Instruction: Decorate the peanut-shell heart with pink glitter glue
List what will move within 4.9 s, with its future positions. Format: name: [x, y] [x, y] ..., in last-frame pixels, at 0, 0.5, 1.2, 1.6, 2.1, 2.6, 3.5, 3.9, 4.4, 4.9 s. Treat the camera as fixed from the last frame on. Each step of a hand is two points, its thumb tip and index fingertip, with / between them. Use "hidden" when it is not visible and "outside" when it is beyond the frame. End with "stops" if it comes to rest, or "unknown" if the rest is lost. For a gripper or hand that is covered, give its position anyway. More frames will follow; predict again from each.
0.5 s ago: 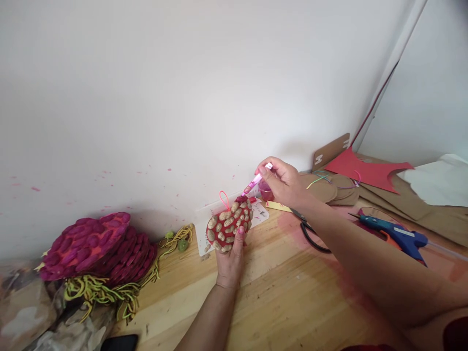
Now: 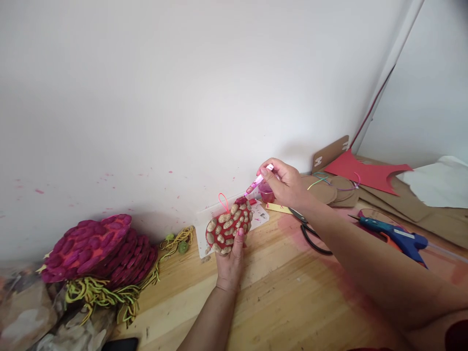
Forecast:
white and pink glue brush: [258, 180] [259, 178] [259, 178] [259, 178] [259, 177] [259, 178] [269, 185] [267, 185] [269, 183] [263, 174]
right hand: [259, 168]/[260, 176] [261, 167]/[260, 175] [262, 165]/[260, 175] [263, 165]/[260, 174] [264, 164]/[261, 174] [263, 165]/[260, 175] [267, 182]/[270, 185] [265, 181]/[268, 184] [265, 180]/[269, 186] [266, 158]/[264, 169]

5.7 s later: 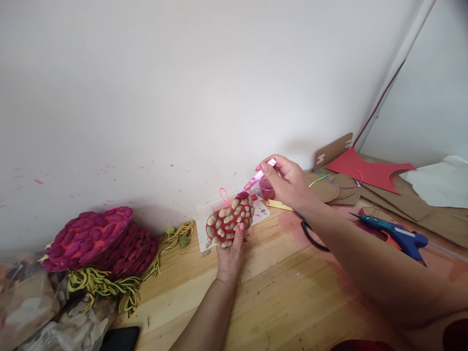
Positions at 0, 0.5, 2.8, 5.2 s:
white and pink glue brush: [259, 175] [258, 176] [268, 168] [265, 191]

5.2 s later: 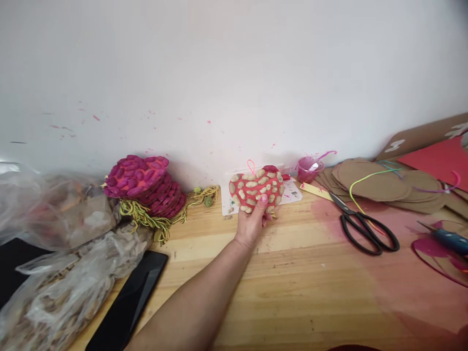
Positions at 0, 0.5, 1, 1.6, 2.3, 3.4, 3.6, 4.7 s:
white and pink glue brush: [312, 169] [312, 169] [312, 169] [310, 169] [309, 163] [318, 155] [329, 145] [291, 162]

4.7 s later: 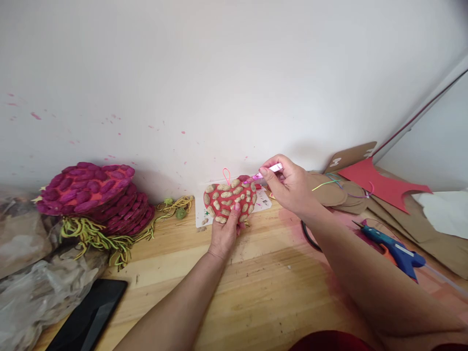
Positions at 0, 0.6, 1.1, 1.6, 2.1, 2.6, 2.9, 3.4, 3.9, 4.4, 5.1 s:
red heart covered in peanut shells: [230, 199] [230, 199] [234, 201] [237, 203] [246, 209] stops
white and pink glue brush: [263, 174] [263, 174] [265, 173] [284, 186] [299, 200] [295, 203] [297, 204] [295, 203] [293, 205] [288, 204] [289, 205]
right hand: [261, 168]/[264, 173] [260, 169]/[264, 174] [261, 168]/[265, 173] [287, 184]/[284, 185] [302, 198]/[297, 197] [294, 203]/[292, 202] [294, 204]/[292, 202] [293, 203]/[291, 202] [291, 205]/[288, 203] stops

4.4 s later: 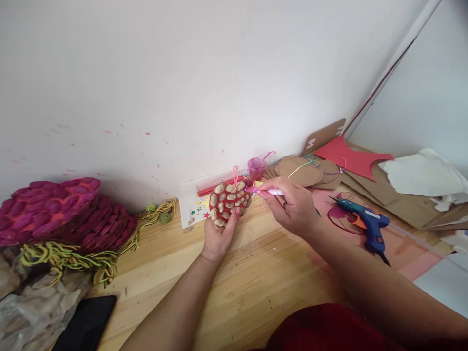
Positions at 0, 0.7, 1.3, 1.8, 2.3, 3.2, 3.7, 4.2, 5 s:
white and pink glue brush: [264, 191] [264, 192] [269, 183] stops
left hand: [239, 209]/[239, 198] [239, 208]/[238, 201] [235, 207]/[235, 203] [231, 205]/[233, 205] [234, 206]/[232, 206] [232, 206]/[233, 203] [232, 203]/[232, 208] [232, 204]/[226, 211] [230, 204]/[224, 216]
right hand: [263, 193]/[259, 193] [263, 193]/[260, 192] [271, 182]/[268, 183] [276, 180]/[273, 181] [275, 183]/[273, 184] [276, 181]/[273, 182] [271, 185]/[269, 187] [275, 180]/[272, 182] [274, 180]/[272, 182]

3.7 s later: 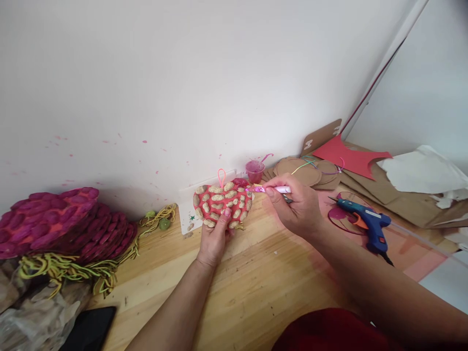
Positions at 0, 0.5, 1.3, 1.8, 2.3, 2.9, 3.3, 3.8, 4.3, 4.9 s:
red heart covered in peanut shells: [222, 204] [225, 205] [228, 206] [228, 207] [228, 208] [227, 208] [228, 207] [226, 208] [228, 208] [234, 212]
white and pink glue brush: [268, 189] [269, 187] [269, 188] [267, 191] [268, 191] [265, 195] [263, 197] [260, 200] [266, 194] [273, 191]
left hand: [230, 208]/[231, 212] [230, 208]/[225, 216] [229, 209]/[223, 221] [231, 210]/[224, 219] [230, 209]/[224, 218] [230, 209]/[225, 219] [230, 208]/[224, 220] [230, 208]/[224, 217] [233, 210]/[226, 218] [237, 214]/[228, 219]
right hand: [268, 189]/[266, 190] [271, 183]/[269, 186] [271, 183]/[269, 186] [268, 187]/[267, 189] [268, 188]/[266, 191] [264, 193]/[263, 195] [261, 197]/[261, 199] [258, 202]/[256, 203] [267, 190]/[266, 194] [271, 188]/[274, 194]

